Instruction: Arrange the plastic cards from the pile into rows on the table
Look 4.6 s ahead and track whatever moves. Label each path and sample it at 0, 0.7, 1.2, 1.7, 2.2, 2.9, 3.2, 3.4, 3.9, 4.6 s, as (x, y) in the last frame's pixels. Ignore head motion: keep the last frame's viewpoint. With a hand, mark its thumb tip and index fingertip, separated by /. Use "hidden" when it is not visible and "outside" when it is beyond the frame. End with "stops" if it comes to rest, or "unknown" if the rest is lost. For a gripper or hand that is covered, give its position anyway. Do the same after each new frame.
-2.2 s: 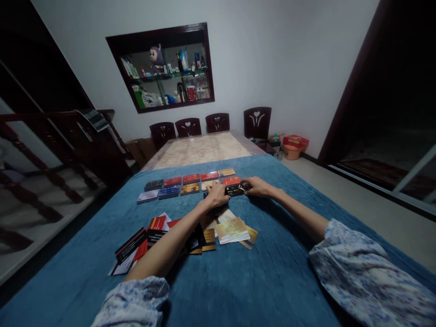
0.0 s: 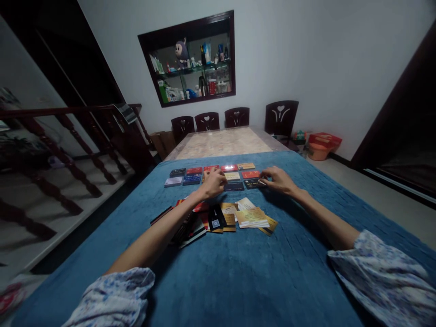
black card with white text: (162, 214) hidden hidden (164, 219) (163, 220) (167, 220) (167, 212) (166, 210) (166, 206) (167, 202)
left hand: (223, 185)/(227, 187) (193, 195)/(196, 197) (166, 208)/(170, 210) (159, 225)/(160, 219) (161, 231)/(164, 221) (158, 224)/(164, 223) unknown
right hand: (261, 180)/(259, 181) (235, 184)/(231, 187) (205, 192)/(203, 196) (181, 213)/(174, 210) (180, 220)/(172, 217) (177, 215)/(173, 215) (177, 210)/(177, 211) (178, 209)/(178, 211) (178, 205)/(179, 207) (174, 200)/(170, 199)

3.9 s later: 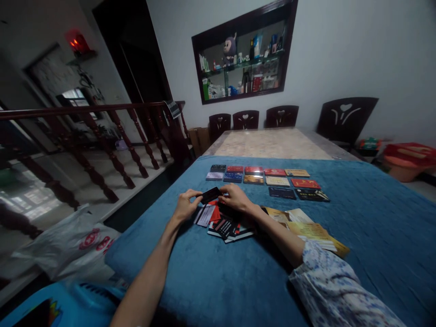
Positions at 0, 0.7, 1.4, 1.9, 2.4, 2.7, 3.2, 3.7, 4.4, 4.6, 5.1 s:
black card with white text: (211, 195) (211, 192) (211, 196) (211, 196) (213, 195) (212, 196) (214, 197) (214, 190) (214, 173) (215, 170) (216, 165)
left hand: (201, 197)/(204, 196) (203, 198)/(207, 197) (205, 201)/(209, 194) (203, 202)/(208, 193) (204, 202)/(208, 192) (206, 203)/(207, 190) (206, 205)/(209, 194) (206, 197)/(211, 189) (206, 180)/(212, 174) (207, 176)/(212, 171) (210, 170)/(214, 165)
right hand: (220, 197)/(221, 199) (219, 191)/(215, 190) (216, 194)/(214, 193) (222, 196)/(215, 191) (223, 200)/(215, 189) (222, 201)/(218, 189) (221, 204)/(221, 193) (221, 197)/(222, 188) (220, 181)/(222, 176) (221, 177)/(222, 173) (222, 171)/(224, 167)

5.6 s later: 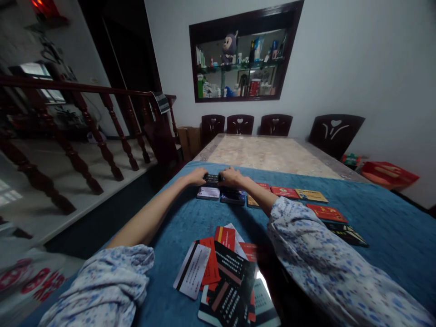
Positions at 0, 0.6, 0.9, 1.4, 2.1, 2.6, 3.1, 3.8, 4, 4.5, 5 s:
pale lavender card: (192, 269) (192, 269) (192, 269) (192, 269) (192, 269) (192, 269) (192, 269) (192, 271) (193, 268) (184, 253) (184, 254)
left hand: (203, 182)/(208, 179) (204, 183)/(209, 181) (203, 183)/(210, 181) (200, 182)/(205, 175) (193, 195)/(196, 197) (190, 214)/(195, 215) (184, 238)/(190, 240) (186, 260)/(200, 254) (188, 263)/(202, 249) (181, 251)/(188, 234) (182, 247)/(184, 237)
right hand: (218, 185)/(220, 179) (219, 185)/(220, 180) (218, 185)/(220, 180) (219, 182)/(218, 175) (214, 190)/(213, 192) (212, 214)/(209, 214) (205, 247)/(198, 243) (206, 253)/(201, 248) (205, 252)/(203, 245) (198, 263)/(199, 246) (183, 279)/(195, 251)

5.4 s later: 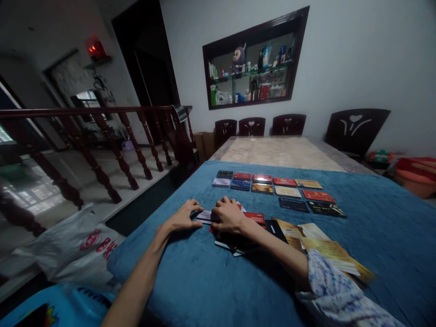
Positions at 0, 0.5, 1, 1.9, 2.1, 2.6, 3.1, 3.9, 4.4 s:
pale lavender card: (205, 216) (207, 217) (207, 209) (209, 205) (210, 204) (211, 203) (214, 201) (219, 188) (220, 182)
left hand: (202, 225)/(205, 213) (202, 219)/(204, 219) (200, 210)/(204, 211) (202, 212)/(205, 202) (202, 210)/(206, 200) (205, 212)/(209, 197) (205, 208)/(210, 195) (209, 194)/(217, 185) (211, 187)/(217, 180)
right hand: (211, 225)/(214, 218) (215, 219)/(216, 219) (217, 206)/(216, 208) (222, 207)/(213, 198) (222, 207)/(214, 197) (221, 207)/(218, 196) (223, 206)/(221, 197) (227, 196)/(227, 187) (226, 188)/(227, 181)

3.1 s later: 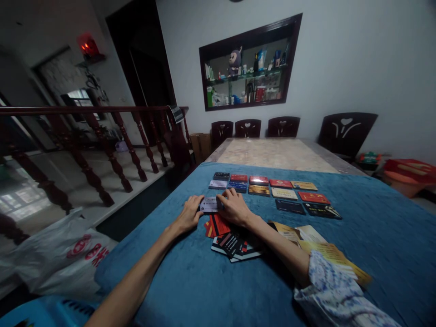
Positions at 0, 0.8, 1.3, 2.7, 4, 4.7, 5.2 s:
pale lavender card: (210, 204) (216, 191) (216, 185) stops
left hand: (201, 212)/(206, 198) (206, 197)/(213, 187) (207, 189)/(213, 182) (209, 188)/(215, 185) (208, 196)/(215, 193) (209, 218)/(223, 220) (215, 219)/(224, 214)
right hand: (220, 210)/(217, 200) (223, 198)/(224, 189) (223, 191)/(223, 184) (224, 189)/(224, 185) (225, 190)/(225, 192) (229, 210)/(228, 212) (224, 220)/(226, 215)

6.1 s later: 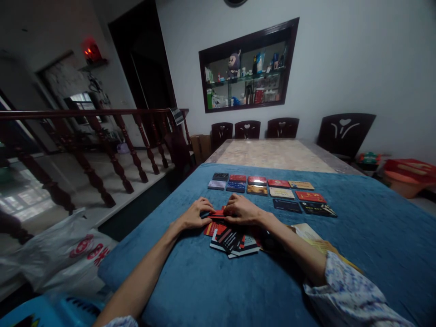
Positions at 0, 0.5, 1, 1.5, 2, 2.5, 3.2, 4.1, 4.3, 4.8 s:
red card with black stripe: (218, 215) (217, 216) (215, 210) (217, 209) (218, 207) (218, 203) (220, 203) (229, 200) (234, 198) (246, 190)
left hand: (211, 220)/(216, 216) (209, 217)/(214, 216) (208, 212)/(211, 213) (207, 211)/(214, 203) (209, 212)/(215, 202) (210, 210)/(215, 197) (209, 211)/(214, 197) (219, 207)/(225, 195) (223, 204)/(229, 193) (236, 195)/(242, 186)
right hand: (226, 219)/(227, 219) (225, 213)/(225, 215) (227, 206)/(222, 206) (229, 208)/(221, 202) (228, 211)/(221, 200) (226, 209)/(223, 195) (228, 210)/(225, 196) (238, 208)/(237, 197) (243, 206)/(243, 197) (256, 197)/(256, 191)

